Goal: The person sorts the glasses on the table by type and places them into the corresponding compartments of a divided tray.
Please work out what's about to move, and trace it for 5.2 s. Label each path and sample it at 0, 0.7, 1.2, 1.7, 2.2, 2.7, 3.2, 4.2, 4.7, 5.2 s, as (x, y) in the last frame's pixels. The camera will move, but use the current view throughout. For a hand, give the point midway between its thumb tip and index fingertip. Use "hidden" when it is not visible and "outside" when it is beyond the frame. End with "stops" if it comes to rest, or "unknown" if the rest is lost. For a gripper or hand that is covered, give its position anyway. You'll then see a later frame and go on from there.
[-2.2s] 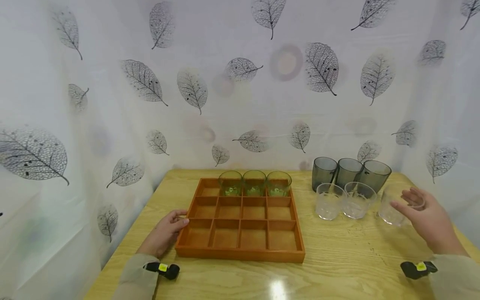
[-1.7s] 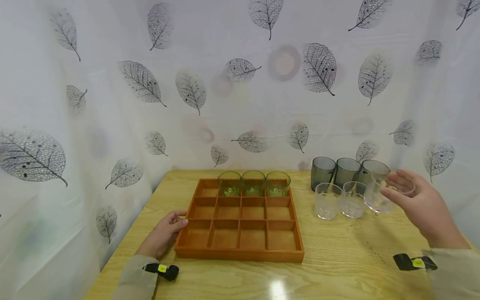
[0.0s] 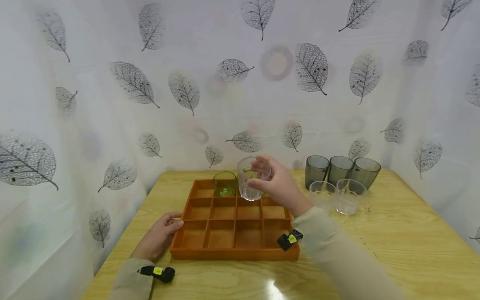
clear glass tumbler: (253, 178) (226, 198) (222, 203) stops
right hand: (251, 169) (224, 189) (222, 198) (224, 197) (226, 190) (241, 181) (261, 172) (308, 166) (346, 171) (356, 178)

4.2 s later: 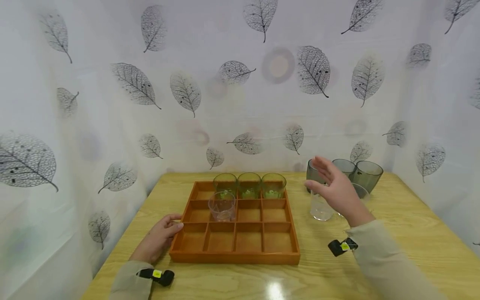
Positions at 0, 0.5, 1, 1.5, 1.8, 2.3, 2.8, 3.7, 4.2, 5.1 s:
clear glass tumbler: (351, 201) (351, 201) (351, 201) (351, 201) (351, 201) (354, 204) (356, 210) (353, 216) (335, 213) (295, 202)
right hand: (310, 169) (348, 174) (358, 182) (353, 188) (352, 189) (354, 193) (358, 199) (352, 203) (333, 202) (292, 191)

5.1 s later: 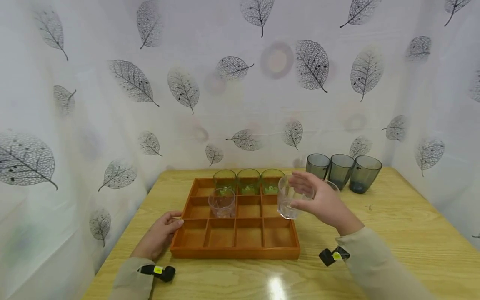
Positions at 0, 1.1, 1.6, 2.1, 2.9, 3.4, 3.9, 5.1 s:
clear glass tumbler: (294, 197) (253, 196) (252, 201) stops
right hand: (291, 187) (250, 187) (248, 194) (247, 198) (253, 190) (264, 185) (276, 180) (315, 175)

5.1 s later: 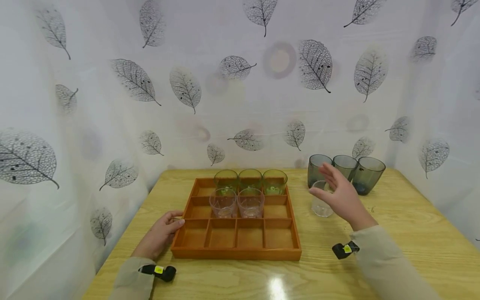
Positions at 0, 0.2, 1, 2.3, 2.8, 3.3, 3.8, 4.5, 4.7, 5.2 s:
clear glass tumbler: (323, 200) (323, 200) (324, 199) (319, 207) (310, 202) (298, 195) (287, 193) (279, 202) stops
right hand: (318, 176) (326, 177) (327, 185) (316, 196) (308, 193) (299, 185) (287, 184) (277, 194) (277, 195) (277, 198)

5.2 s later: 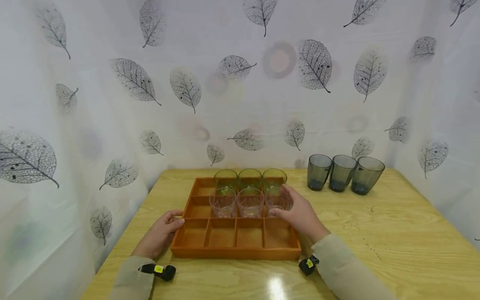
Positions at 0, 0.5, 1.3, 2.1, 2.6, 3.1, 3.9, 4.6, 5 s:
dark gray glass cup: (367, 176) (367, 176) (367, 176) (367, 176) (367, 176) (367, 176) (366, 175) (367, 182) (365, 187)
right hand: (276, 198) (277, 197) (291, 190) (348, 168) (370, 160) (374, 156) (371, 162) (370, 170) (368, 174)

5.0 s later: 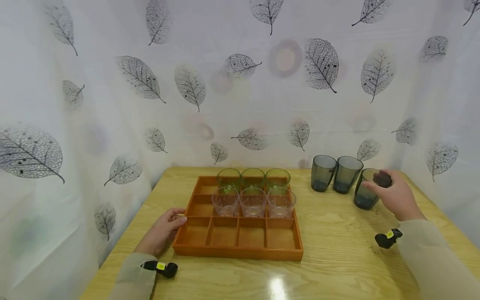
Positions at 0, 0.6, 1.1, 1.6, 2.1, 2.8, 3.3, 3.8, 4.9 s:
dark gray glass cup: (371, 189) (361, 194) (340, 199) (321, 203) (288, 206) (243, 206) (227, 217) (225, 223) (222, 224)
right hand: (374, 176) (364, 181) (341, 185) (319, 189) (285, 194) (237, 195) (222, 205) (219, 213) (240, 194)

